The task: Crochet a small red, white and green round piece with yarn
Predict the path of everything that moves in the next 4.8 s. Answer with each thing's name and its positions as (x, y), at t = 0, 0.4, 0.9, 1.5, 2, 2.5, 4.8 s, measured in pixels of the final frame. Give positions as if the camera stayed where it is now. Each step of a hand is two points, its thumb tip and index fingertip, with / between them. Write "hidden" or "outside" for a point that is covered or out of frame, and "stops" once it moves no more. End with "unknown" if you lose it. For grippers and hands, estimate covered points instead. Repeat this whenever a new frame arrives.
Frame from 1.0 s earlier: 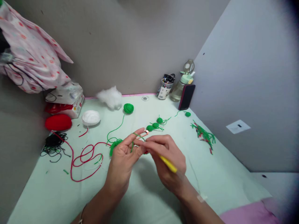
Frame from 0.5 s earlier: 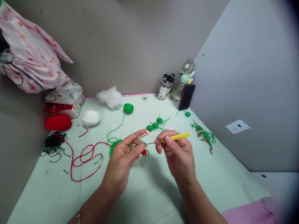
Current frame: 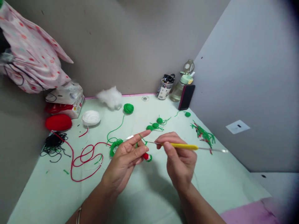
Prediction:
yellow-handled crochet hook: (182, 146) (173, 138) (194, 139) (168, 151) (190, 169) (184, 169) (163, 154)
small red, white and green crochet piece: (147, 157) (146, 156) (145, 156) (144, 157) (161, 189) (155, 182) (145, 159)
left hand: (151, 144)/(151, 131) (150, 146)/(150, 131) (151, 147)/(146, 140) (157, 153)/(157, 160) (167, 175)/(170, 173) (171, 183)/(166, 187) (88, 153)/(87, 149)
right hand: (164, 141)/(158, 141) (163, 137)/(158, 144) (182, 128)/(176, 124) (156, 154)/(155, 159) (178, 178)/(174, 180) (171, 177)/(175, 182) unknown

